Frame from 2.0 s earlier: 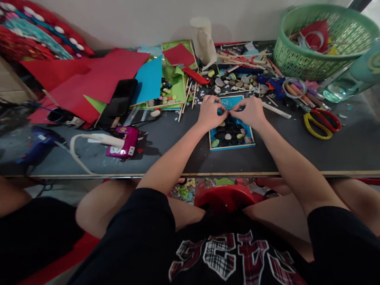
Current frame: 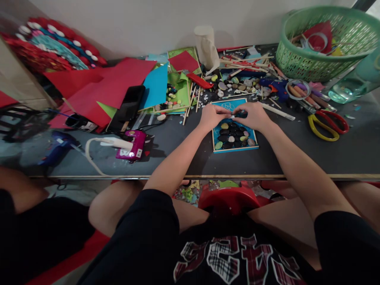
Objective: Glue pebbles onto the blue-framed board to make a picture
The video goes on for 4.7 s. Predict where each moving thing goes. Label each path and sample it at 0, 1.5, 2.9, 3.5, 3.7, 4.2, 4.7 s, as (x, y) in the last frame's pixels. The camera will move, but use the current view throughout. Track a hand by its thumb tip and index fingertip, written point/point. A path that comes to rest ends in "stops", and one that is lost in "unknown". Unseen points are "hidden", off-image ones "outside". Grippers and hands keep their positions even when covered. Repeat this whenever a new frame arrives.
left hand: (230, 116)/(231, 114) (232, 112)/(229, 108) (232, 113)/(231, 110) (233, 112)/(230, 107) (232, 111)/(230, 106) (230, 108)/(235, 105) (232, 112)/(237, 112)
right hand: (233, 119)/(231, 116) (233, 112)/(229, 110) (234, 114)/(230, 112) (235, 113)/(232, 108) (233, 113)/(231, 106) (228, 114)/(230, 98) (226, 118)/(228, 102)

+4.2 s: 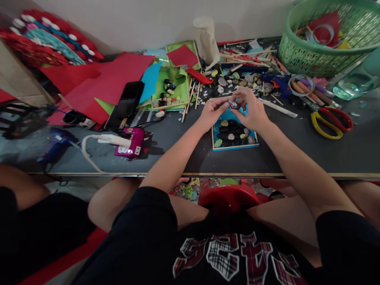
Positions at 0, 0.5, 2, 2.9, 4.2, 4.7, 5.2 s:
black pebble: (233, 105) (233, 109) (233, 110) (231, 106) (229, 104) (230, 105) (225, 97)
left hand: (230, 104)/(235, 101) (232, 108)/(237, 109) (234, 111)/(237, 111) (234, 109)/(237, 108) (232, 106)/(232, 100) (232, 106)/(234, 101) (227, 99)/(227, 92)
right hand: (228, 110)/(230, 94) (226, 115)/(229, 98) (225, 118)/(231, 100) (226, 116)/(232, 102) (231, 105)/(230, 108) (234, 106)/(234, 108) (276, 87)/(277, 69)

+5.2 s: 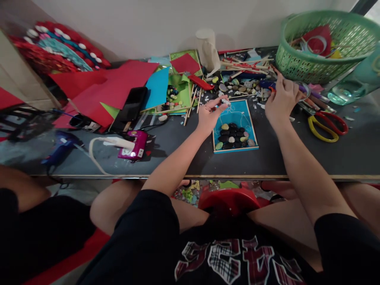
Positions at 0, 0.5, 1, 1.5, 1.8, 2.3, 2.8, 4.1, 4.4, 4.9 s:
black pebble: (226, 102) (229, 105) (232, 106) (235, 109) (236, 109) (236, 112) (241, 121) (241, 126) stops
left hand: (227, 104)/(227, 97) (230, 107)/(231, 100) (231, 109)/(233, 102) (236, 114)/(239, 106) (234, 111)/(236, 105) (235, 114)/(239, 104) (233, 110)/(234, 107) (225, 115)/(236, 116) stops
right hand: (273, 92)/(274, 76) (229, 110)/(230, 103) (232, 107)/(233, 105) (236, 108)/(235, 101) (235, 107)/(234, 111) (234, 114)/(233, 112) (242, 123)/(239, 119) (237, 125)/(237, 124) (235, 126)/(238, 122) (240, 127)/(238, 123)

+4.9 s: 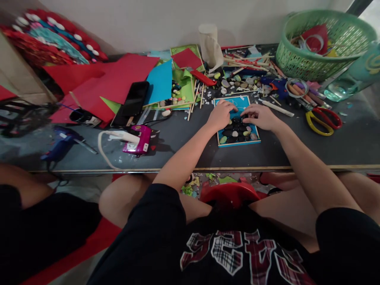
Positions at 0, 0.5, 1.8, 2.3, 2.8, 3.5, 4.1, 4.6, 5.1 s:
white tape roll: (297, 89) (297, 89) (277, 77) (241, 94) (246, 92) (245, 91) (241, 97) (269, 79) (295, 87)
left hand: (225, 112)/(237, 112) (225, 110)/(236, 110) (229, 102)/(234, 98) (235, 102)/(236, 87) (234, 104)/(238, 95) (233, 104)/(230, 101) (236, 107)/(233, 107) (231, 103)/(231, 103) (227, 98)/(233, 102)
right hand: (242, 122)/(240, 118) (244, 110)/(242, 105) (274, 90)/(273, 88) (234, 108)/(229, 106) (237, 103)/(232, 106) (235, 103)/(230, 102) (238, 109)/(244, 114) (259, 86)/(258, 91) (237, 98)/(237, 97)

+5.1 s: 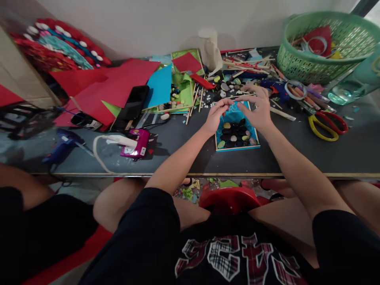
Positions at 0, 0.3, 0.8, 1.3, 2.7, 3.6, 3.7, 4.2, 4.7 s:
black pebble: hidden hidden hidden (206, 97) hidden (231, 114) (230, 117) (229, 120) (228, 120)
small piece of white tape: (232, 101) (232, 103) (233, 101) (254, 93) (242, 101) stops
left hand: (226, 102)/(232, 105) (223, 101)/(233, 106) (223, 101)/(236, 104) (205, 95)/(206, 92) (213, 103)/(217, 97) (232, 115)/(233, 111) (231, 120)/(232, 117) (227, 118)/(226, 120) (226, 119)/(231, 119)
right hand: (236, 102)/(236, 101) (235, 102)/(235, 104) (234, 103)/(236, 105) (252, 92)/(251, 93) (246, 99)/(245, 97) stops

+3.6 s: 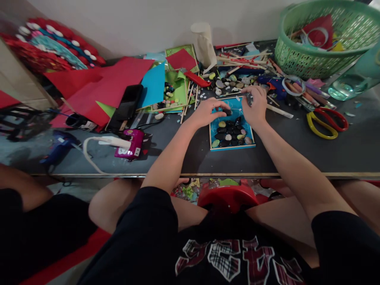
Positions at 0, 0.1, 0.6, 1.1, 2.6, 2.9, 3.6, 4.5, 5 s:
black pebble: (227, 112) (226, 115) (225, 118) (224, 118) (232, 117) stops
left hand: (227, 113)/(229, 109) (226, 118)/(228, 114) (223, 116)/(222, 118) (222, 117)/(227, 117) (229, 117)/(231, 116) (230, 116)/(231, 116) (228, 115)/(235, 120) (226, 117)/(234, 117) (228, 117)/(232, 117)

